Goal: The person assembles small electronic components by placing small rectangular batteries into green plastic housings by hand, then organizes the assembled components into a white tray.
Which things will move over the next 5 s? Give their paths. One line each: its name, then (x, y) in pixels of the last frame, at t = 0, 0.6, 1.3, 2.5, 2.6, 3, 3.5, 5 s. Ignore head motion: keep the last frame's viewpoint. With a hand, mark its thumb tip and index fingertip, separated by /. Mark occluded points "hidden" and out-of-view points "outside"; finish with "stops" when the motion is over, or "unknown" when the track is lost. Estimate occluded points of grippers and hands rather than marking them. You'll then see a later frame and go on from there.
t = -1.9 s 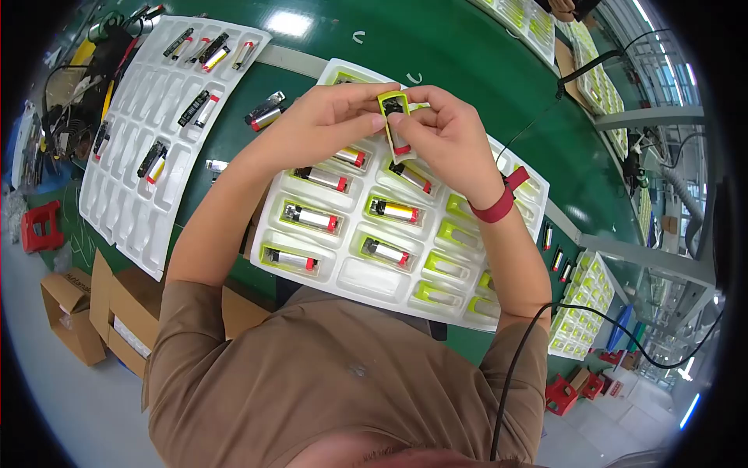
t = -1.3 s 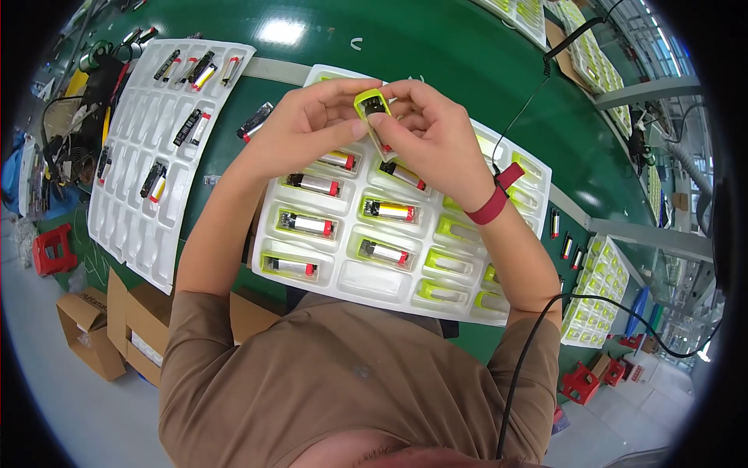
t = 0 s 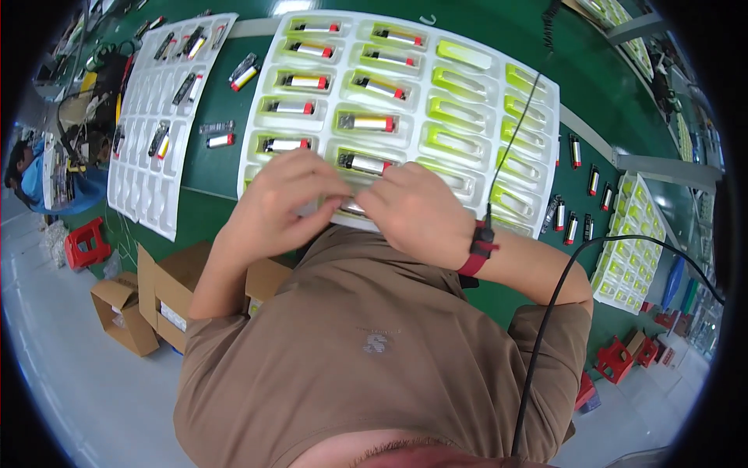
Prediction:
green plastic housing: (464, 54) (453, 48) (457, 41) outside outside outside outside outside
left hand: (329, 198)/(339, 187) (356, 156)/(366, 141) (400, 36)/(411, 19) outside outside outside outside (367, 22)/outside
right hand: (378, 215)/(371, 207) (477, 68)/(472, 54) (475, 58)/(476, 47) outside outside outside (444, 11)/outside (430, 25)/outside

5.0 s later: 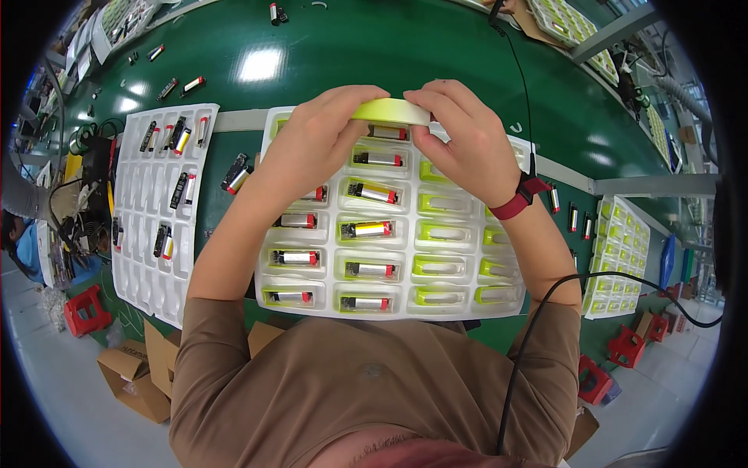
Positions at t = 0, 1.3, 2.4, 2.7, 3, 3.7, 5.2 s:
green plastic housing: (392, 112) (360, 95) (414, 128) (427, 138) stops
green plastic housing: (435, 172) (435, 172) (367, 89) (345, 58) (371, 79) (401, 113) (393, 105)
small battery with circuit board: (194, 84) (194, 84) (194, 84) (230, 82) (287, 24) (374, 101) (374, 134)
left hand: (359, 126)/(380, 95) (357, 83)/(367, 64) (348, 75)/(367, 89) (299, 40)/(343, 48) (339, 65)/(367, 64) (374, 103)/(401, 97) (378, 106)/(388, 88)
right hand: (421, 128)/(413, 100) (386, 107)/(391, 91) (311, 61)/(307, 49) (249, 81)/(242, 69) (352, 36)/(349, 22) (436, 131)/(426, 114) (414, 113)/(416, 99)

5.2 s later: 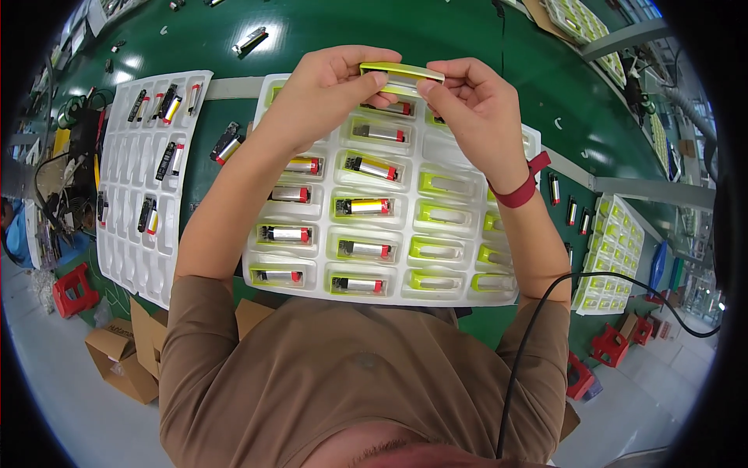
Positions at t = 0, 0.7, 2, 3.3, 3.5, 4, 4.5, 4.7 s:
green plastic housing: (401, 77) (410, 95) (420, 92) (417, 83) (415, 85) (397, 78) (382, 72) (389, 71)
small battery with circuit board: (401, 84) (401, 97) hidden (420, 83) (420, 85) (403, 73) (379, 75) (387, 72)
left hand: (385, 76)/(396, 59) (398, 97)/(418, 71) (397, 106)/(414, 72) (402, 97)/(415, 56) (398, 98)/(411, 59) (395, 87)/(401, 58) (382, 63)/(399, 62) (386, 66)/(400, 65)
right hand: (423, 86)/(426, 73) (415, 96)/(412, 69) (419, 104)/(423, 75) (414, 76)/(418, 60) (410, 77)/(418, 64) (402, 70)/(405, 56) (396, 70)/(394, 44) (400, 70)/(397, 43)

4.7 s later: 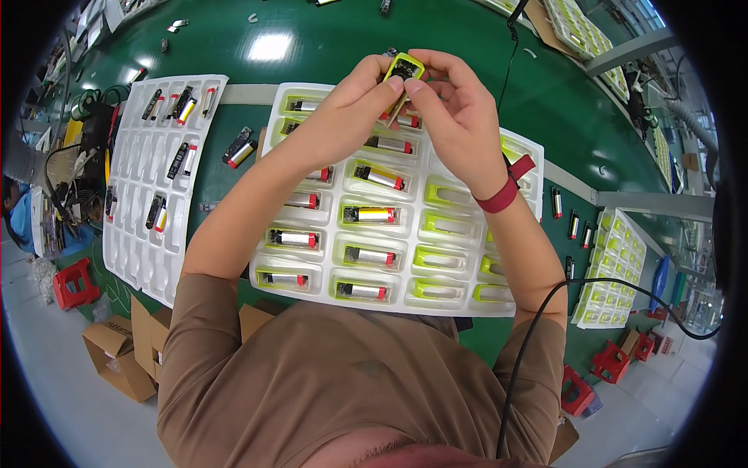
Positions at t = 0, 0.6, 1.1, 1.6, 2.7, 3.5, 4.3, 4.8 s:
green plastic housing: (400, 84) (395, 87) (396, 87) (384, 74) (410, 73) (452, 156) stops
green plastic housing: (450, 195) (450, 195) (450, 195) (450, 195) (450, 195) (450, 195) (381, 88) (404, 132)
small battery with circuit board: (399, 84) (395, 84) (396, 82) (383, 69) hidden (453, 156) stops
small battery with circuit board: (355, 51) (355, 51) (355, 51) (355, 51) (355, 51) (355, 51) (503, 98) (404, 126)
left hand: (397, 79)/(410, 78) (398, 79)/(401, 82) (398, 79)/(400, 80) (384, 62)/(401, 53) (389, 77)/(404, 57) (427, 202)/(442, 192) (349, 66)/(376, 83) (382, 103)/(402, 116)
right hand: (410, 83)/(408, 57) (405, 83)/(402, 59) (407, 84)/(398, 59) (393, 97)/(413, 54) (435, 82)/(434, 62) (482, 129)/(476, 114) (498, 105)/(487, 81) (434, 142)/(424, 122)

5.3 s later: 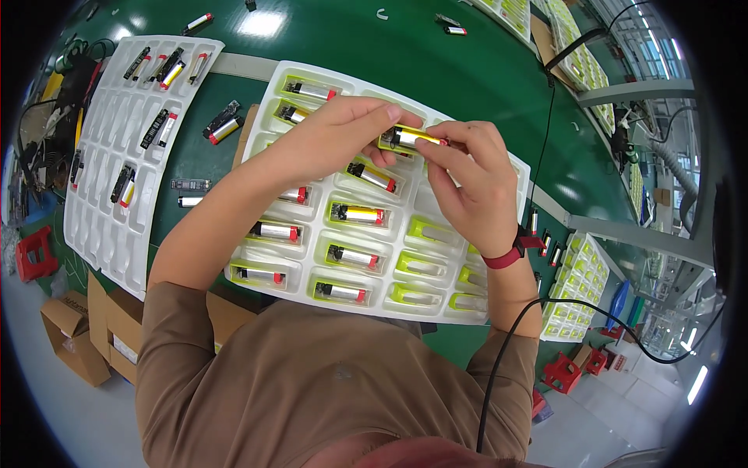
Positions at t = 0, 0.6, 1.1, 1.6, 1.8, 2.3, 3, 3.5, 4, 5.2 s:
green plastic housing: (409, 142) (405, 135) (409, 128) (412, 133) (414, 144) (387, 162) (444, 202) stops
green plastic housing: (434, 233) (434, 233) (434, 233) (434, 233) (434, 233) (434, 233) (434, 233) (446, 179) (379, 121) (394, 104)
small battery with circuit board: (415, 139) (409, 134) (407, 139) (404, 142) (402, 143) (396, 147) (445, 204) stops
small battery with circuit board: hidden hidden outside outside outside outside outside outside hidden (396, 100)
left hand: (399, 109)/(415, 124) (397, 142)/(416, 127) (390, 132)/(409, 112) (388, 134)/(415, 114) (386, 135)/(419, 88) (369, 152)/(392, 112) (401, 231)/(422, 218) (432, 173)/(428, 176) (369, 72)/(380, 104) (367, 82)/(394, 88)
right hand: (441, 162)/(429, 142) (436, 169)/(428, 147) (429, 144)/(431, 125) (433, 152)/(441, 132) (440, 169)/(458, 146) (421, 180)/(442, 162) (466, 211)/(469, 203) (442, 103)/(445, 92) (340, 4)/outside (429, 125)/(424, 112)

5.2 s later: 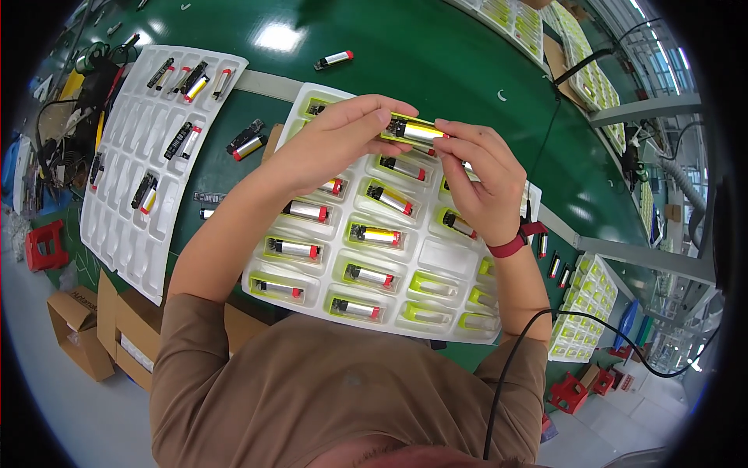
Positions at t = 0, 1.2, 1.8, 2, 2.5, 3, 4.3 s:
green plastic housing: (414, 132) (405, 126) (413, 149) (456, 252) stops
green plastic housing: (435, 285) (435, 285) (435, 285) (435, 285) (448, 290) (385, 114) (405, 131)
small battery with circuit board: (417, 132) (403, 137) (411, 163) (458, 254) stops
small battery with circuit board: (334, 60) (334, 60) (334, 60) (334, 60) (334, 60) (414, 93) (408, 142)
left hand: (389, 110)/(413, 115) (379, 128)/(394, 106) (395, 153)/(410, 125) (411, 243)/(439, 225) (413, 282)/(422, 281) (354, 73)/(380, 96) (381, 108)/(406, 115)
right hand: (446, 153)/(442, 141) (425, 145)/(432, 126) (448, 180)/(452, 162) (478, 258)/(479, 246) (495, 144)/(495, 128) (411, 92)/(404, 80) (438, 161)/(429, 142)

